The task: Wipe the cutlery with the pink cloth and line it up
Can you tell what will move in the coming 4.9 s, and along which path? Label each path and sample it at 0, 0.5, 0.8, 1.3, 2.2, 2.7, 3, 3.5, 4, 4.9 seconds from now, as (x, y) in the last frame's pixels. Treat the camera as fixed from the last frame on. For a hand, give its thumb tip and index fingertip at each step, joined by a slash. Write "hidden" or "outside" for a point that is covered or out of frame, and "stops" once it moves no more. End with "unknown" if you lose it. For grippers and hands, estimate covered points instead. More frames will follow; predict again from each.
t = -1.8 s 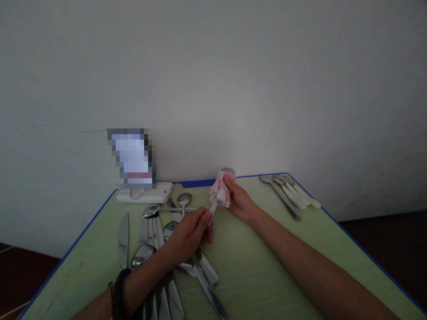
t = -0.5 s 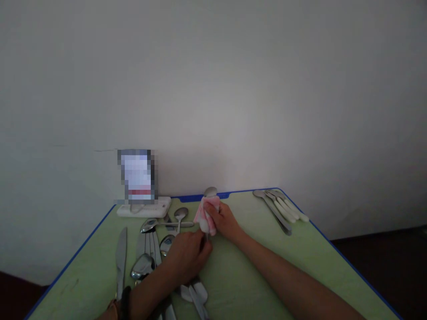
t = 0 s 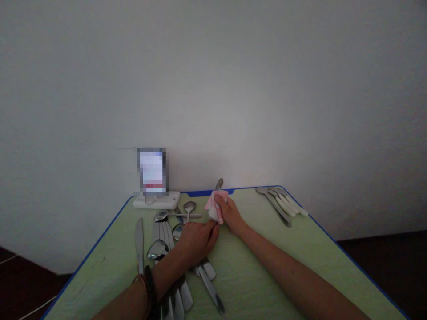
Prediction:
pink cloth: (216, 205) (220, 203) (218, 204) (217, 205) (217, 204) (219, 203) (219, 204) (217, 204) (222, 197) (221, 199)
steel table knife: (208, 284) (208, 284) (208, 284) (203, 290) (206, 275) stops
left hand: (217, 228)/(214, 233) (205, 230)/(206, 211) (206, 233)/(208, 215) (209, 229)/(208, 220) (217, 245)/(208, 240) (212, 233)/(206, 234) (210, 232)/(207, 233) (218, 237)/(211, 235) (210, 230)/(207, 237) (209, 223)/(212, 219)
right hand: (216, 195)/(215, 204) (219, 192)/(218, 201) (218, 193)/(217, 202) (217, 194)/(216, 203) (216, 194)/(217, 204) (218, 191)/(216, 200) (217, 192)/(216, 201) (219, 192)/(215, 200) (226, 186)/(218, 192) (223, 189)/(218, 197)

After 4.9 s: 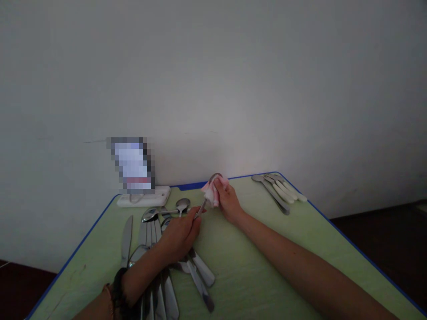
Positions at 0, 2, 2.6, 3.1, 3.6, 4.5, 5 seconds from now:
pink cloth: (213, 191) hidden (208, 203) (209, 217) (213, 223) (213, 222) (215, 193)
long steel spoon: (206, 200) (201, 201) (173, 213) (181, 204) (187, 205) (182, 205) (191, 205)
left hand: (200, 218)/(204, 212) (197, 212)/(200, 201) (191, 204)/(194, 196) (192, 204)/(195, 214) (190, 203)/(192, 203) (188, 201)/(188, 204) (192, 206)/(195, 200)

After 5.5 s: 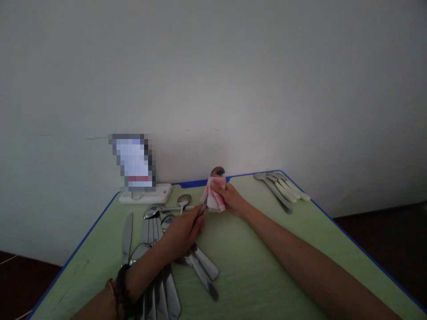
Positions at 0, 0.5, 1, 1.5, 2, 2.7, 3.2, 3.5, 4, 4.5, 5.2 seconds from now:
pink cloth: (215, 194) (222, 183) (218, 189) (219, 186) (221, 182) (224, 178) (219, 184) (211, 191) (207, 198) (215, 183) (211, 190)
left hand: (203, 215)/(208, 209) (203, 216)/(208, 209) (205, 218)/(211, 213) (205, 218)/(211, 216) (205, 216)/(210, 213) (208, 219)/(210, 206) (207, 218)/(207, 234) (204, 214)/(204, 229) (202, 210)/(203, 223) (204, 210)/(205, 223) (206, 214)/(207, 226)
right hand: (212, 182)/(211, 189) (222, 173)/(220, 181) (216, 177)/(213, 189) (217, 176)/(214, 181) unknown

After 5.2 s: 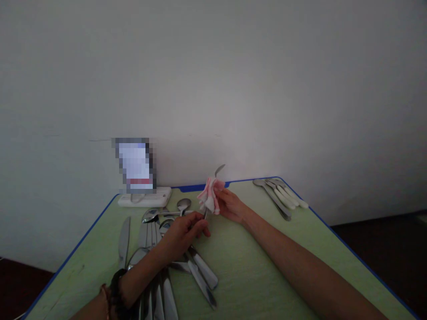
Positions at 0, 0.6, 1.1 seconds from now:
pink cloth: (211, 196) (203, 205) (205, 208)
left hand: (206, 220)/(207, 232) (199, 211)/(204, 225) (198, 210)/(201, 230)
right hand: (213, 190)/(208, 192) (202, 203)/(199, 203) (202, 205)/(198, 207)

